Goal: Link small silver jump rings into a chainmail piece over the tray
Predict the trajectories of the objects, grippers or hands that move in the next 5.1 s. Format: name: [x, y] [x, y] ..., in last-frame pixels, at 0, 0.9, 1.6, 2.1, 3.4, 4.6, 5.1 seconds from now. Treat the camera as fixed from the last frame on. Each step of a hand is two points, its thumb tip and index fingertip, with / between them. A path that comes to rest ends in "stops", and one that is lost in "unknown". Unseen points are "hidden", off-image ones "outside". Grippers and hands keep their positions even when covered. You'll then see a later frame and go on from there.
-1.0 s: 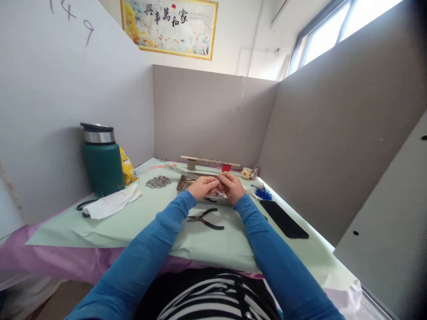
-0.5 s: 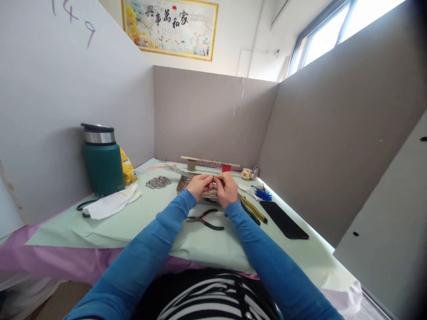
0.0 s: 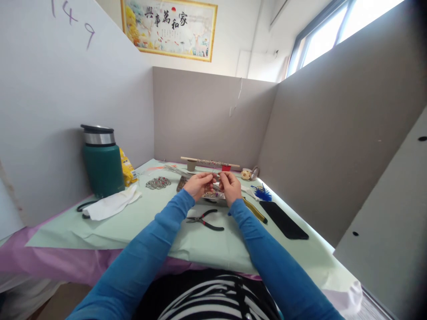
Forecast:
pliers with black and red handles: [204, 220] [204, 220] [204, 220] [203, 221] [217, 185] stops
small silver chainmail piece: [216, 177] [215, 178] [207, 180] [207, 176] [209, 177] [209, 175] [211, 174]
left hand: [214, 176]/[216, 176] [217, 181]/[215, 179] [209, 171]/[206, 175] [209, 171]/[208, 174] [210, 174]/[207, 177] [210, 175]/[210, 174] [211, 175]/[213, 172]
right hand: [221, 174]/[219, 175] [217, 177]/[216, 177] [210, 186]/[208, 188] [204, 229]/[203, 216] [215, 188]/[217, 189] [218, 187]/[218, 189] [220, 186]/[218, 189]

